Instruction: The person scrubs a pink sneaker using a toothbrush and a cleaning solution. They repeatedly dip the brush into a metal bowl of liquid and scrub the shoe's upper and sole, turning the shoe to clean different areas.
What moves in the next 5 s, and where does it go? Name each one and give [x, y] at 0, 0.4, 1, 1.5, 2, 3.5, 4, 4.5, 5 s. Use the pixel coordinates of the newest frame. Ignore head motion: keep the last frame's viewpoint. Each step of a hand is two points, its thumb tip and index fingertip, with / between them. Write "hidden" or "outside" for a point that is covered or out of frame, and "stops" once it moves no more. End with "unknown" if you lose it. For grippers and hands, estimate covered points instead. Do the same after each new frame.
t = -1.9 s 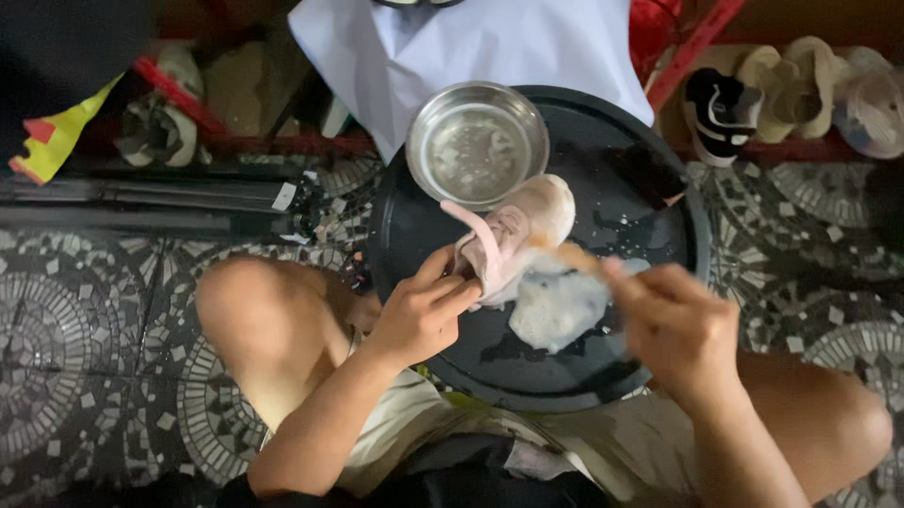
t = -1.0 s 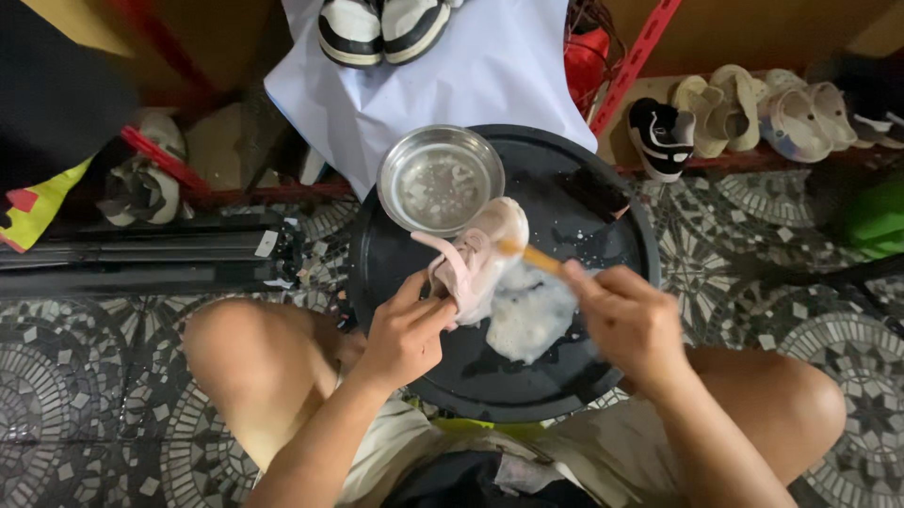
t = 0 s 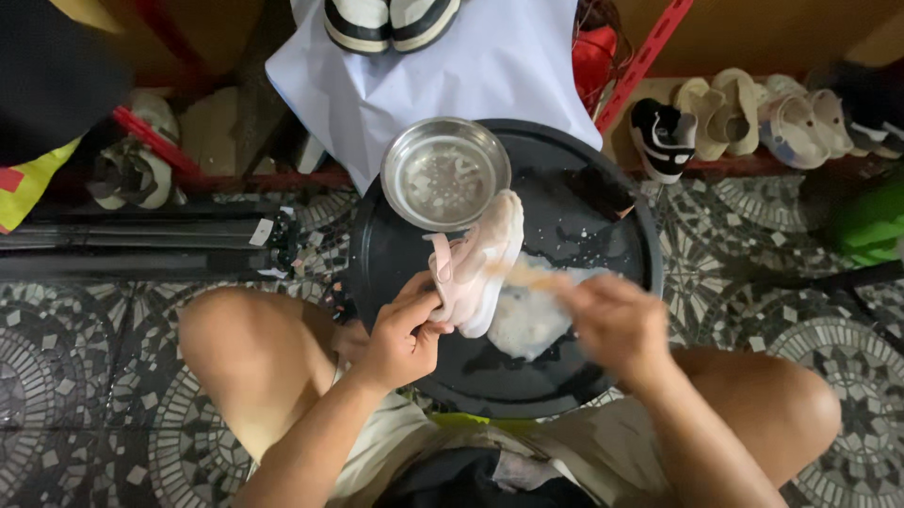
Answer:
small pink sneaker: [476, 264] [477, 266] [484, 268] [481, 267] [482, 262] [483, 275] [478, 278] [464, 269] [376, 231]
orange toothbrush: [530, 277] [525, 290] [508, 304] [544, 272] [558, 236] [550, 276] [553, 262] [506, 310] [542, 195]
left hand: [454, 313]/[457, 297] [458, 319]/[456, 289] [472, 325]/[472, 294] [469, 323]/[464, 309] [459, 318]/[461, 316] [448, 314]/[448, 327] [446, 315]/[442, 327] [437, 315]/[440, 307] [329, 270]/[356, 233]
right hand: [566, 298]/[556, 300] [563, 316]/[555, 322] [560, 317]/[539, 314] [588, 301]/[568, 293] [603, 267]/[587, 254] [598, 291]/[580, 289] [601, 274]/[591, 283] [565, 308]/[551, 311] [579, 218]/[570, 202]

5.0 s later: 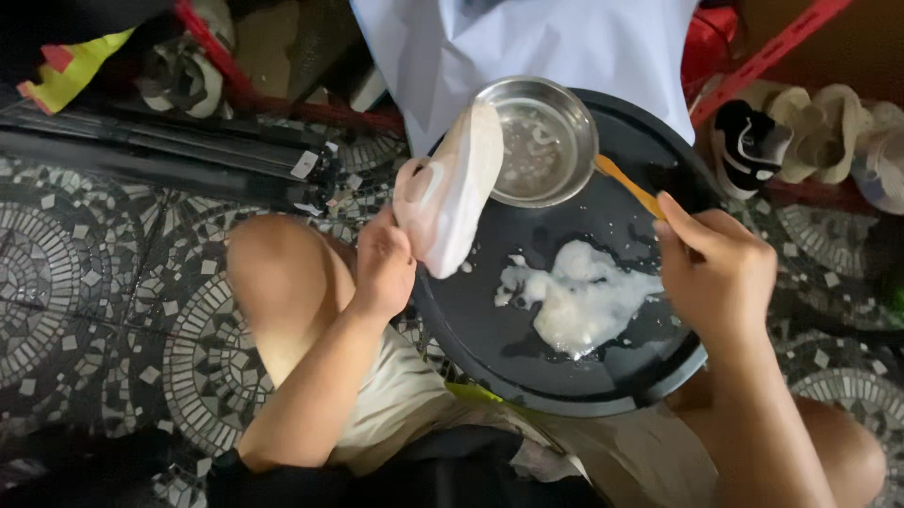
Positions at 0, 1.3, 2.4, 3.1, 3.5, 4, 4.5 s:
small pink sneaker: [449, 190] [427, 165] [426, 174] [498, 215] [515, 228] [521, 223] [529, 228]
orange toothbrush: [631, 188] [534, 137] [550, 157] [572, 239] [588, 234] [556, 266] [593, 245]
left hand: [395, 223]/[425, 188] [399, 194]/[416, 200] [410, 186]/[416, 199] [489, 232]/[475, 239] [506, 243]/[483, 254] [499, 246]/[492, 264] [494, 260]/[502, 251]
right hand: [666, 221]/[662, 202] [559, 149]/[578, 157] [586, 175]/[593, 173] [635, 257]/[616, 249] [664, 258]/[632, 255] [624, 279]/[597, 276] [648, 259]/[644, 257]

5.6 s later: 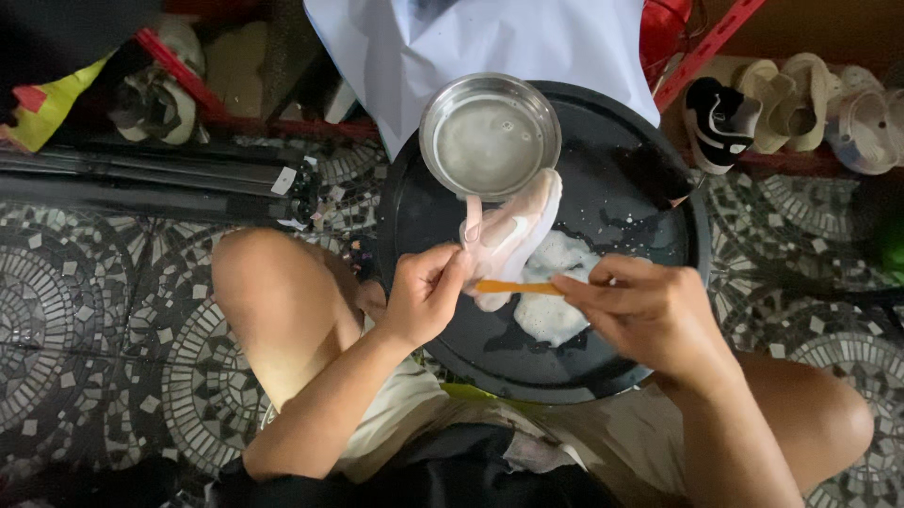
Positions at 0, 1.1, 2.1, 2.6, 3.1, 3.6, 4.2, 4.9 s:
small pink sneaker: [508, 238] [518, 243] [499, 228] [490, 221] [491, 226] [493, 237] [493, 228] [501, 227]
orange toothbrush: [520, 286] [528, 277] [557, 216] [529, 246] [509, 270] [543, 235] [530, 259] [541, 234]
left hand: [463, 254]/[454, 291] [471, 264]/[475, 293] [464, 260]/[470, 266] [455, 264]/[462, 254] [445, 266]/[453, 269] [451, 268]/[441, 287] [451, 261]/[460, 272] [464, 270]/[472, 272]
right hand: [575, 293]/[558, 295] [580, 287]/[568, 295] [602, 242]/[593, 243] [578, 268]/[568, 269] [567, 280]/[547, 272] [598, 258]/[588, 241] [579, 280]/[564, 291] [578, 271]/[572, 271]

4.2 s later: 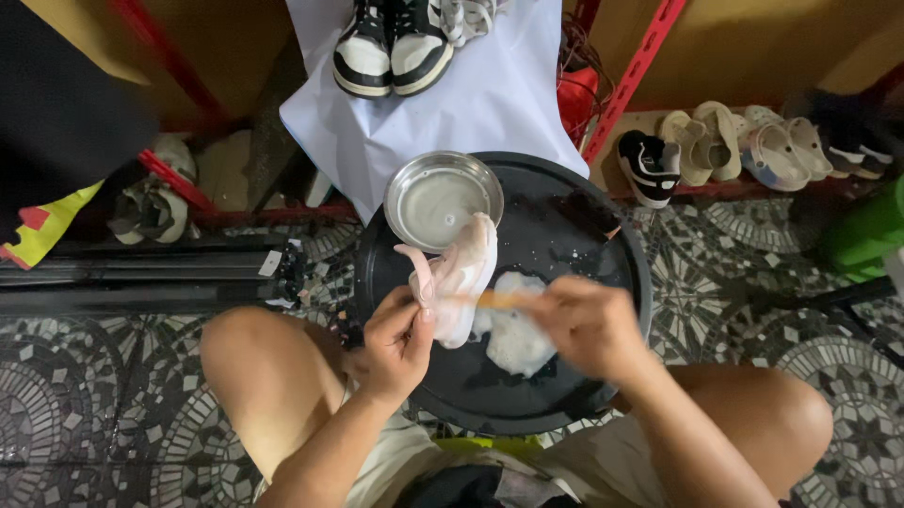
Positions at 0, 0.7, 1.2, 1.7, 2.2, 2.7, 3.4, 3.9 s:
small pink sneaker: [456, 278] [461, 275] [461, 278] [454, 287] [448, 297] [451, 298] [461, 284] [455, 276]
orange toothbrush: [489, 299] [498, 277] [473, 308] [513, 281] [523, 257] [507, 280] [474, 327] [469, 315]
left hand: [423, 311]/[433, 320] [434, 316]/[442, 318] [426, 319]/[437, 314] [414, 316]/[426, 329] [399, 308]/[416, 336] [400, 311]/[413, 332] [418, 306]/[432, 320] [417, 309]/[434, 321]
right hand: [533, 311]/[523, 323] [534, 305]/[529, 306] [522, 325]/[505, 313] [559, 301]/[543, 300] [567, 281]/[561, 281] [554, 299]/[541, 297] [526, 328]/[516, 333] [520, 327]/[508, 327]

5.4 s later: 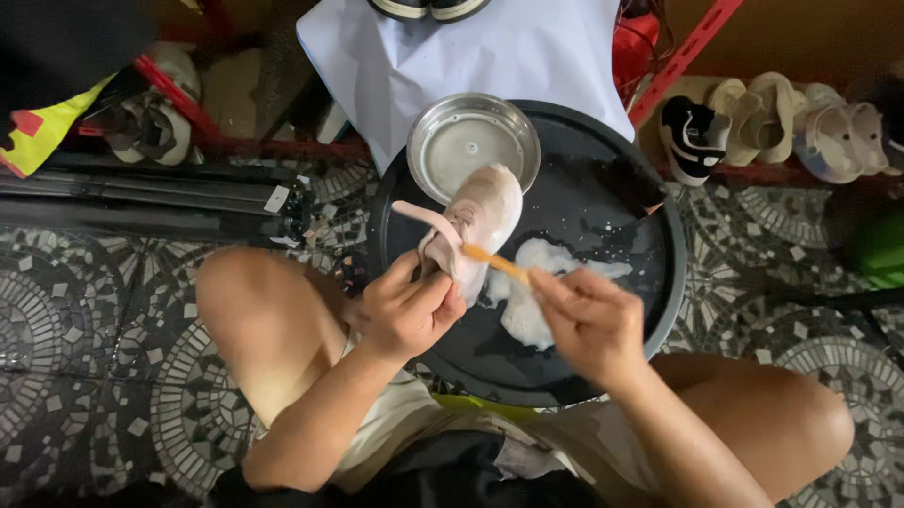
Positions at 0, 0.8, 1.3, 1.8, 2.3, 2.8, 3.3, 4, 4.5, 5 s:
small pink sneaker: [475, 230] [481, 221] [534, 224] [536, 230] [517, 224] [521, 225] [511, 219] [500, 227] [504, 235] [509, 240]
orange toothbrush: [499, 262] [748, 199] [681, 199] [629, 199] [587, 199] [545, 244] [527, 245] [570, 202] [568, 222] [556, 248]
left hand: [449, 290]/[439, 296] [458, 257]/[456, 264] [508, 259]/[499, 271] [504, 264]/[504, 261] [480, 239]/[466, 267] [480, 243]/[475, 272] [477, 249]/[481, 253] [467, 254]/[465, 268] [466, 260]/[463, 278] [478, 286]/[471, 287]
right hand: [546, 284]/[537, 278] [643, 306]/[693, 248] unknown

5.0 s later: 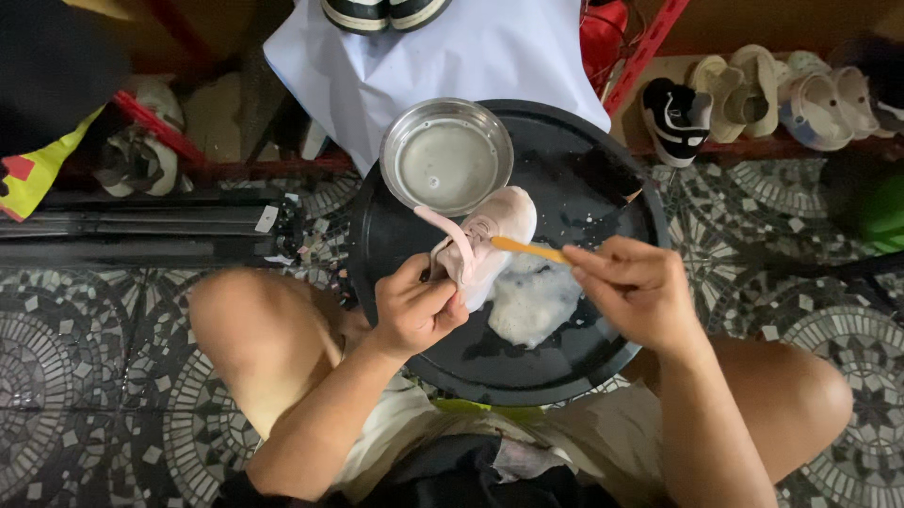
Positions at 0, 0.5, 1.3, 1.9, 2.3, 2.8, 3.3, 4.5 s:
small pink sneaker: [484, 246] [481, 239] [484, 246] [469, 238] [460, 237] [464, 239] [473, 234] [479, 251]
orange toothbrush: [531, 250] [522, 250] [527, 249] [538, 235] [517, 232] [517, 231] [501, 251] [577, 186]
left hand: [457, 295]/[452, 296] [461, 302]/[447, 297] [463, 306]/[457, 293] [443, 295]/[433, 293] [431, 288]/[432, 291] [428, 281]/[442, 282] [446, 275]/[448, 282] [442, 281]/[447, 289]
right hand: [580, 269]/[567, 254] [577, 275]/[565, 263] [576, 269]/[570, 275] [575, 260]/[563, 254] [559, 264]/[546, 253] [556, 264]/[546, 249] [542, 274]/[532, 267] [609, 234]/[599, 234]

